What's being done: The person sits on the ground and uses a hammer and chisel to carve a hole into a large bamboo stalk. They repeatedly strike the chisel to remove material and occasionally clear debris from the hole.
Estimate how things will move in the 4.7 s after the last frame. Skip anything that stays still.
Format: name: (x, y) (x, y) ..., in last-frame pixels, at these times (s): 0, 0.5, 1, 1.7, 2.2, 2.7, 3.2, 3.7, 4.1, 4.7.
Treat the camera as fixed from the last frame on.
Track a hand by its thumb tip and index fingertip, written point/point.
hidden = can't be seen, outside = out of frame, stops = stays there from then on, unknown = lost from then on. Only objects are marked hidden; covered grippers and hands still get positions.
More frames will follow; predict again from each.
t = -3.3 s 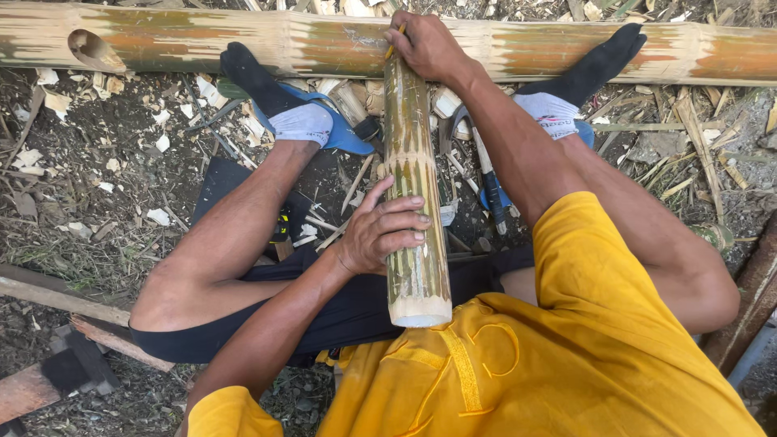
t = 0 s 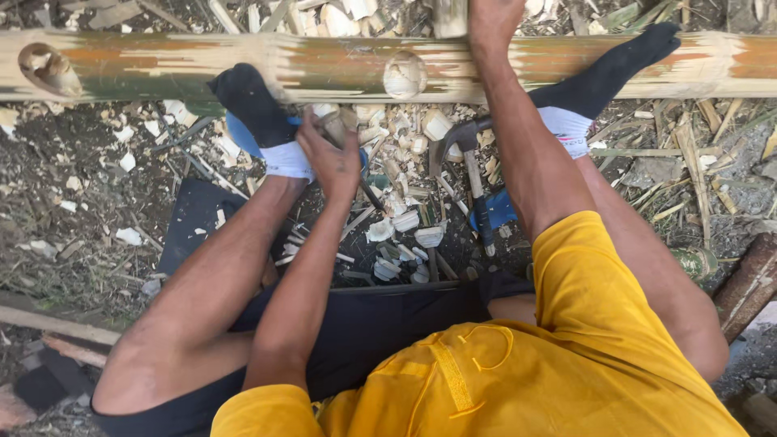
claw hammer: (475, 180) (475, 180) (475, 160) (508, 194) (484, 230) (461, 250) (496, 271) (496, 179) (462, 238) (474, 236)
wooden-handled chisel: (346, 146) (342, 143) (396, 53) (415, 138) (413, 131) (415, 126) (414, 125) (402, 103) (398, 134) (404, 129)
yellow pencil: hidden (409, 144) (414, 161) stops
left hand: (355, 132)/(309, 109) (339, 118)/(327, 100) (408, 27)/(396, 20) (401, 138)/(428, 139) (416, 143)/(423, 135) (431, 138)/(423, 118) (429, 134)/(422, 109) (395, 118)/(408, 109) (409, 147)/(401, 138) (419, 140)/(409, 125)

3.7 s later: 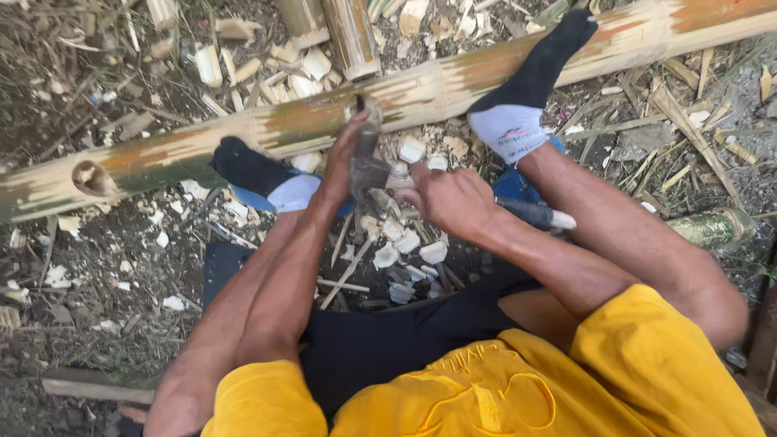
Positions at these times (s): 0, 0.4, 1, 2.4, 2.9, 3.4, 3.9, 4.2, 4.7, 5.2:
claw hammer: (413, 185) (401, 242) (396, 237) (405, 173) (449, 223) (449, 233) (424, 182) (434, 201) (444, 214) (431, 232)
wooden-handled chisel: (364, 136) (365, 164) (366, 159) (376, 130) (418, 148) (417, 136) (408, 126) (421, 124) (387, 162) (372, 151)
left hand: (364, 150)/(375, 140) (382, 173)/(369, 166) (387, 165)/(370, 154) (394, 120)/(400, 100) (424, 154)/(431, 148) (430, 146)/(425, 131) (431, 140)/(425, 121) (431, 139)/(431, 117) (379, 171)/(404, 163) (376, 161)/(387, 154)
right hand: (395, 210)/(420, 191) (395, 266)/(422, 246) (395, 259)/(426, 238) (418, 176)/(441, 170) (460, 236)/(481, 230) (457, 228)/(463, 225) (446, 189)/(452, 182) (451, 188)/(454, 187) (455, 211)/(463, 214) (436, 234)/(460, 225)

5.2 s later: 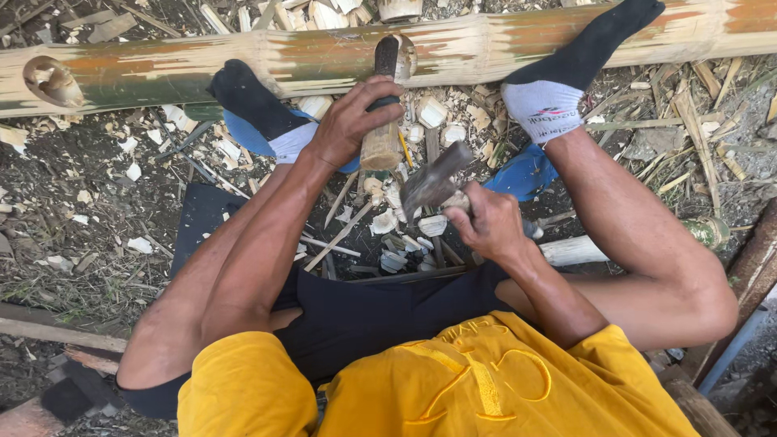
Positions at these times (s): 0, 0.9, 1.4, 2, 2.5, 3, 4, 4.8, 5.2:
claw hammer: (459, 200) (408, 187) (400, 143) (403, 202) (459, 164) (481, 145) (420, 190) (475, 36) (438, 59)
wooden-handled chisel: (382, 112) (374, 108) (378, 85) (387, 80) (394, 68) (387, 102) (386, 93) (386, 24) (390, 66)
left hand: (384, 123)/(400, 117) (376, 113)/(393, 104) (375, 93)/(388, 73) (395, 96)/(407, 63) (400, 81)/(412, 46) (391, 126)/(407, 101) (380, 106)/(412, 92) (401, 54)/(405, 29) (400, 64)/(401, 51)
right hand: (442, 208)/(466, 203) (390, 197)/(428, 185) (381, 166)/(413, 152) (390, 212)/(425, 179) (439, 166)/(454, 143) (473, 154)/(486, 155) (403, 198)/(429, 174) (476, 67)/(489, 72) (439, 74)/(455, 87)

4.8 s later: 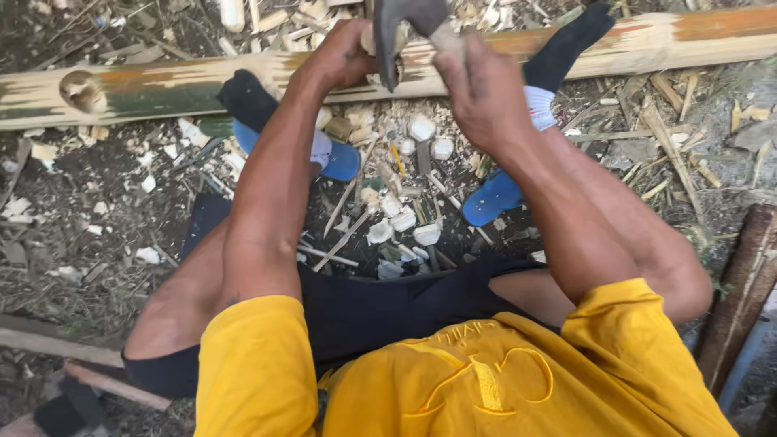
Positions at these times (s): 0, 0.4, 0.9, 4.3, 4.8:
claw hammer: (442, 36) (418, 69) (448, 76) (412, 25) (415, 23)
wooden-handled chisel: (374, 46) (380, 83) (367, 73) (374, 69) (344, 49)
left hand: (388, 71)/(391, 50) (388, 80)/(389, 71) (384, 90)/(388, 56) (389, 47)/(377, 48) (363, 42)/(350, 42)
right hand: (444, 61)/(458, 69) (420, 81)/(436, 95) (445, 99)/(460, 106) (409, 35)/(428, 29) (409, 31)/(426, 22)

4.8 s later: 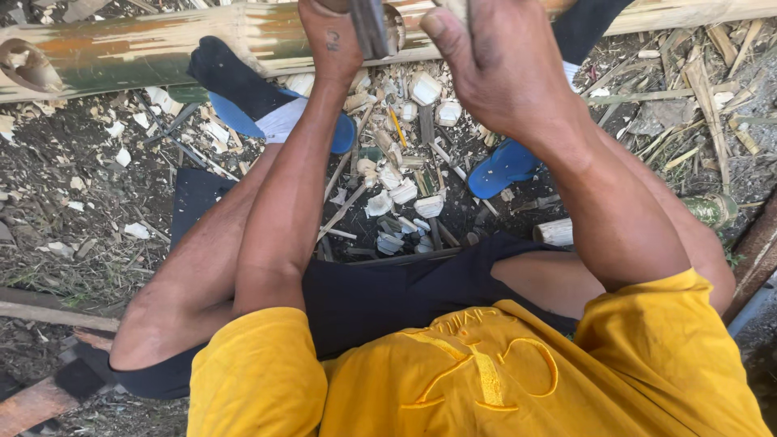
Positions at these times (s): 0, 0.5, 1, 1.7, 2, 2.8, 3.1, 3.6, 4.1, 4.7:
claw hammer: (437, 10) (418, 16) (397, 23) (434, 58) (498, 62) (526, 23) (437, 25) (452, 84) (459, 140) (447, 125)
wooden-handled chisel: (340, 6) (344, 16) (359, 21) (395, 55) (378, 22) (397, 1) (388, 26) (398, 76) (362, 98) (374, 124)
left hand: outside (386, 25)/(363, 7) (396, 21)/(383, 12) (427, 49)/(409, 12) outside (425, 4)/outside (422, 25)/(399, 1) (422, 47)/(401, 10) (383, 76)/(348, 44) (384, 131)/(368, 112)

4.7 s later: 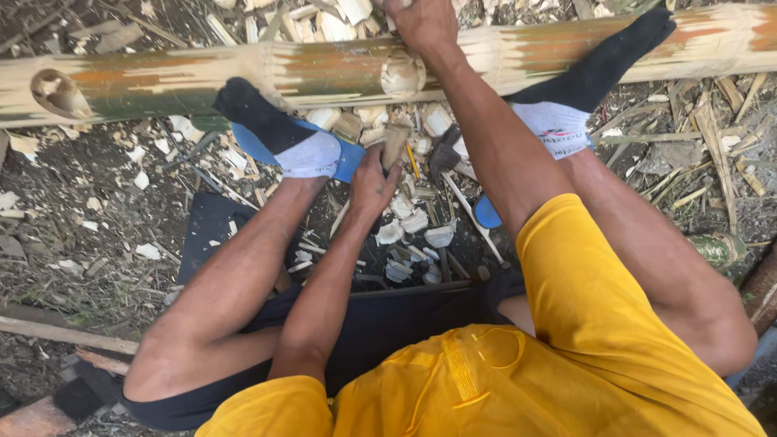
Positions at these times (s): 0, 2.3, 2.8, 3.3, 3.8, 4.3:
short bamboo tube: (391, 7) (476, 296) (489, 282) (499, 250) (499, 412) (489, 416)
claw hammer: (459, 158) (649, 244) (639, 179) outside (509, 148) (526, 144)
wooden-handled chisel: (388, 155) outside stops
left hand: (398, 162)/(383, 144) (533, 91)/(512, 35) (542, 102)/(499, 2) (517, 85)/outside (481, 264)/(468, 241) (477, 270)/(463, 254)
right hand: outside/(410, 2) (665, 237)/(708, 224) (691, 200)/(751, 180) (694, 175)/outside (493, 166)/(503, 156) (530, 142)/(534, 130)

